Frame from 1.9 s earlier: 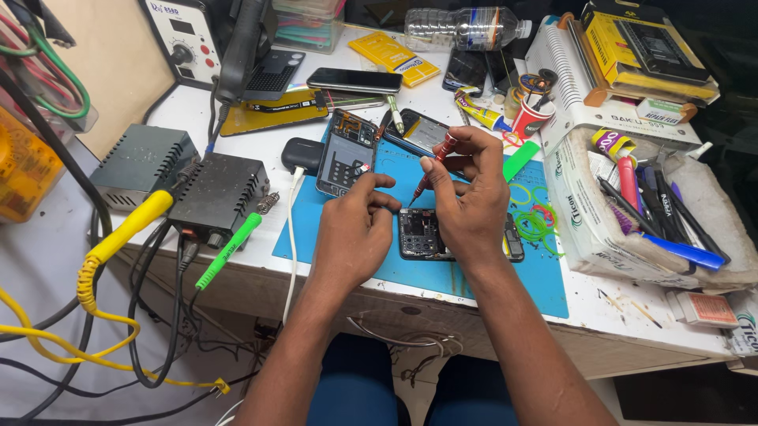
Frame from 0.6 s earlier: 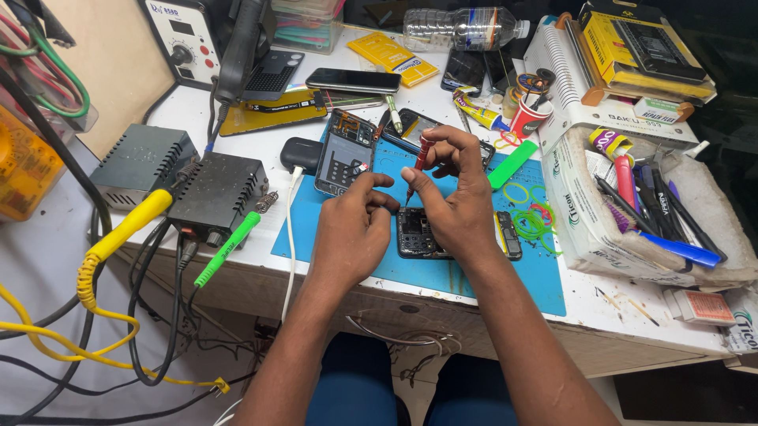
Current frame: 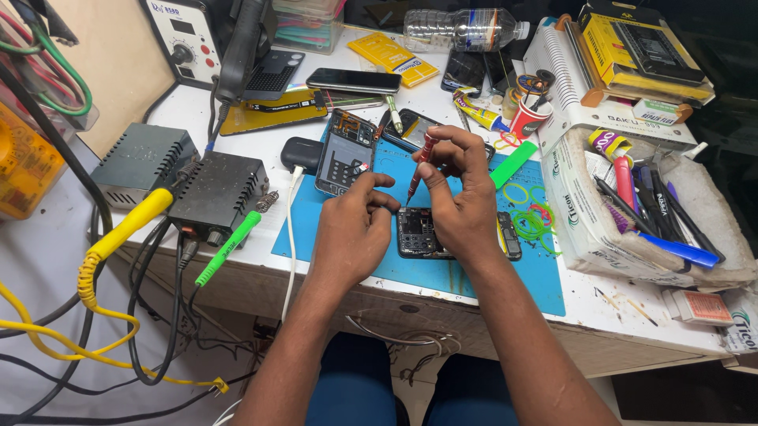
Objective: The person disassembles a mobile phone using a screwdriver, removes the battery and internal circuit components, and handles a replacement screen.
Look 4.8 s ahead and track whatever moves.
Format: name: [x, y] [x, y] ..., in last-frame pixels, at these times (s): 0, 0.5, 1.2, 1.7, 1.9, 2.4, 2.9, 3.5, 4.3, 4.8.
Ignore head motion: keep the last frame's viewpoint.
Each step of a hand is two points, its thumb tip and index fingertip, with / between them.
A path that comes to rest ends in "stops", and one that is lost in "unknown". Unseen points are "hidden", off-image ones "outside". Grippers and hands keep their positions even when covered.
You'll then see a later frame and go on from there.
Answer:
red precision screwdriver: [420, 164] [419, 164] [422, 168] [422, 163] [431, 164] [468, 200] [457, 203] [454, 200] [456, 200] [494, 151]
left hand: [376, 212]/[387, 184] [376, 213]/[386, 185] [377, 214]/[388, 186] [386, 213]/[396, 176] [385, 220]/[395, 179] [399, 214]/[399, 174] [431, 267]/[408, 175] [429, 267]/[408, 177] [430, 264]/[405, 171] [431, 259]/[401, 169]
right hand: [419, 165]/[434, 132] [428, 166]/[436, 136] [432, 163]/[439, 136] [414, 172]/[436, 131] [424, 163]/[453, 123] [448, 211]/[455, 202] [438, 217]/[448, 210] [432, 207]/[447, 209] [434, 207]/[448, 206] [488, 155]/[482, 149]

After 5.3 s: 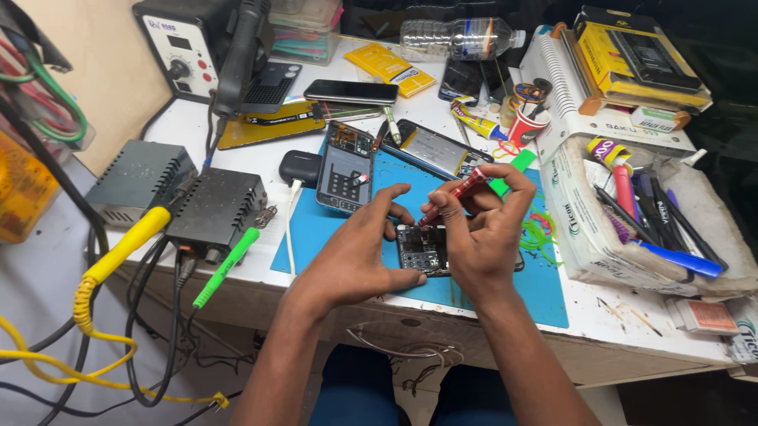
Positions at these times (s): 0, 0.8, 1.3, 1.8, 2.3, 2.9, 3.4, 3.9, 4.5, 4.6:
red precision screwdriver: [454, 195] [422, 191] [424, 190] [422, 189] [418, 189] [428, 193] [420, 193] stops
left hand: [420, 285]/[405, 187] [422, 285]/[395, 181] [423, 285]/[393, 179] stops
right hand: [439, 197]/[482, 172] [418, 200]/[441, 169] [418, 200]/[443, 162] [417, 201]/[437, 163] [420, 198]/[436, 160] [416, 205]/[449, 163] [406, 213]/[434, 169] [412, 208]/[431, 168] [408, 211]/[433, 173] [428, 201]/[435, 168]

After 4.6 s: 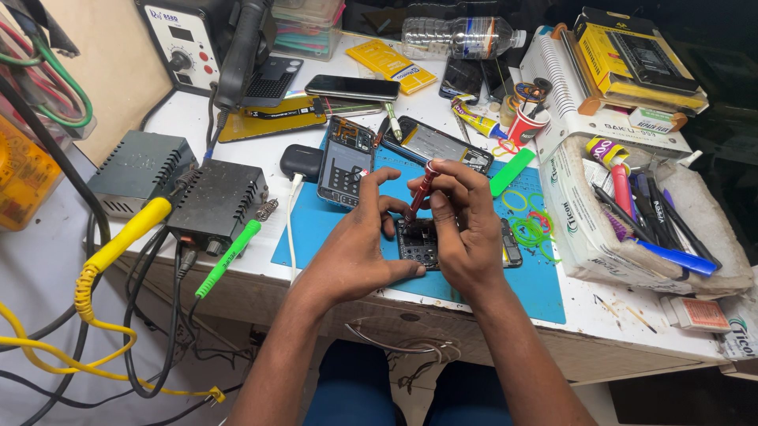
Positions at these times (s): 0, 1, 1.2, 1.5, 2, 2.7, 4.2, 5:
red precision screwdriver: [422, 192] [428, 199] [424, 196] [418, 199] [427, 199] [453, 216] [447, 205] [449, 205]
opened smartphone with exposed circuit board: [457, 245] [458, 244] [457, 244] [458, 244] [457, 244] [451, 247] [451, 246] [441, 249]
left hand: [424, 279]/[394, 171] [424, 279]/[397, 172] [424, 277]/[395, 173] [425, 277]/[396, 173] [423, 278]/[396, 171] [419, 280]/[393, 176] [405, 235]/[392, 183] [421, 274]/[396, 183]
right hand: [430, 198]/[439, 165] [418, 212]/[446, 170] [421, 214]/[439, 175] [424, 215]/[434, 177] [411, 214]/[440, 171] [429, 225]/[442, 218] [427, 215]/[443, 229] [431, 219]/[441, 225]

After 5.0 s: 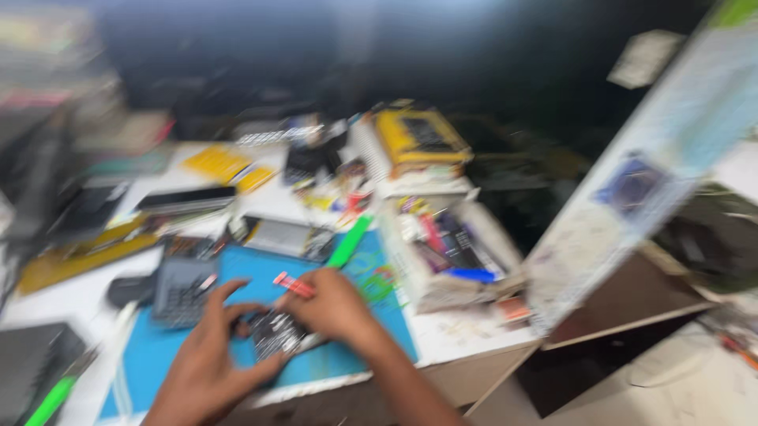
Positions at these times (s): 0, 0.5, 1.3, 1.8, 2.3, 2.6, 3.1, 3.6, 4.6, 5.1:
red precision screwdriver: [296, 286] [278, 301] [355, 251] [312, 280] [311, 297] [303, 305] [296, 317] [293, 315] [289, 323] [286, 323]
opened smartphone with exposed circuit board: [298, 329] [274, 344] [337, 319] [315, 333] [305, 340] [300, 347] stops
black motherboard cover plate: [278, 333] [259, 343] [276, 362] stops
left hand: [284, 361]/[240, 282] [226, 328]/[217, 305] [312, 349]/[275, 275] [296, 370]/[253, 298] [292, 376]/[251, 305] [289, 384]/[247, 314] stops
right hand: [281, 304]/[295, 306] [260, 319]/[285, 321] [353, 258]/[342, 248] [309, 277]/[337, 250] [310, 293]/[339, 276] [303, 302]/[330, 282] [293, 318]/[320, 290] [288, 321]/[314, 293] [287, 328]/[310, 296] [284, 330]/[304, 297]

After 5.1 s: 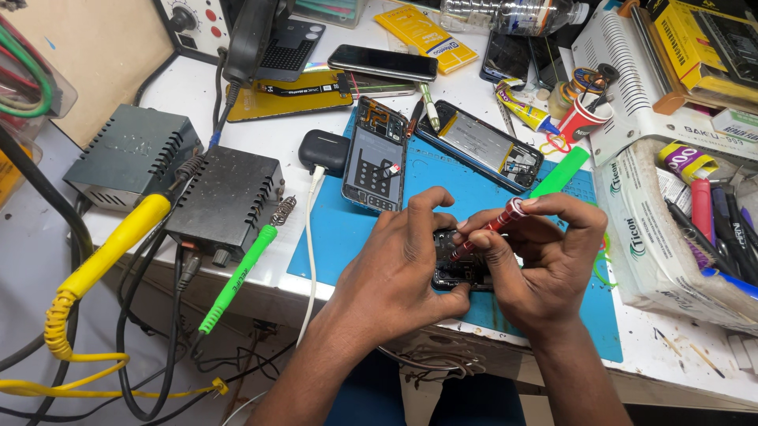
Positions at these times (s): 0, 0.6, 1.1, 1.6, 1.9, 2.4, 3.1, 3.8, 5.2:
red precision screwdriver: [489, 228] [466, 234] [462, 224] [456, 225] [467, 226] [469, 227] [461, 227] [462, 228] [585, 179]
black motherboard cover plate: [457, 259] [457, 259] [457, 259] [457, 259] [457, 259] [457, 259] [457, 259] [457, 259] [379, 160]
left hand: [461, 297]/[442, 196] [457, 306]/[440, 197] [458, 300]/[439, 196] [457, 300]/[440, 198] [457, 302]/[439, 200] [457, 302]/[438, 201] [456, 301]/[435, 196] [461, 296]/[431, 199] [396, 187]/[347, 112]
right hand: [480, 235]/[532, 206] [447, 256]/[493, 217] [452, 253]/[485, 204] [452, 252]/[482, 206] [447, 253]/[493, 205] [449, 254]/[495, 209] [452, 258]/[494, 211] [467, 245]/[497, 204] [577, 195]/[619, 161]

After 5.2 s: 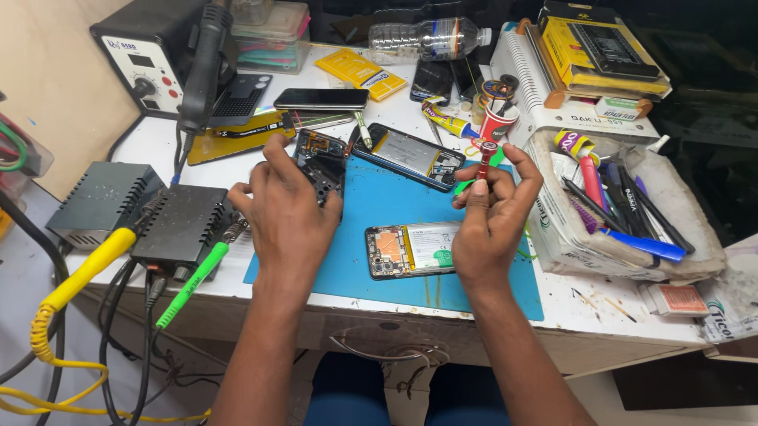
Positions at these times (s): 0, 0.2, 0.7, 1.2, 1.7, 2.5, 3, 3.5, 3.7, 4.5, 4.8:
red precision screwdriver: [483, 166] [481, 167] [479, 166] [451, 177] [391, 237] [372, 234] [383, 214] [407, 212] stops
opened smartphone with exposed circuit board: [424, 250] [424, 250] [424, 250] [418, 251] [424, 255] [424, 255] [424, 254] [425, 238] [406, 194] [395, 153] [403, 164]
left hand: [336, 195]/[280, 136] [331, 198]/[277, 139] [364, 212]/[311, 152] [393, 284]/[367, 215] [389, 293]/[360, 227] [388, 293]/[357, 230] [387, 289]/[358, 231] [389, 278]/[359, 201] [351, 186]/[342, 144] [337, 111]/[424, 131] [360, 124]/[427, 136]
right hand: [479, 180]/[505, 147] [477, 181]/[502, 148] [476, 181]/[499, 150] [449, 175]/[435, 176] [399, 241]/[403, 219] [395, 240]/[394, 223] [412, 207]/[402, 191] [417, 221]/[409, 211] [421, 179]/[412, 171] [411, 147]/[423, 124] [404, 152]/[409, 137]

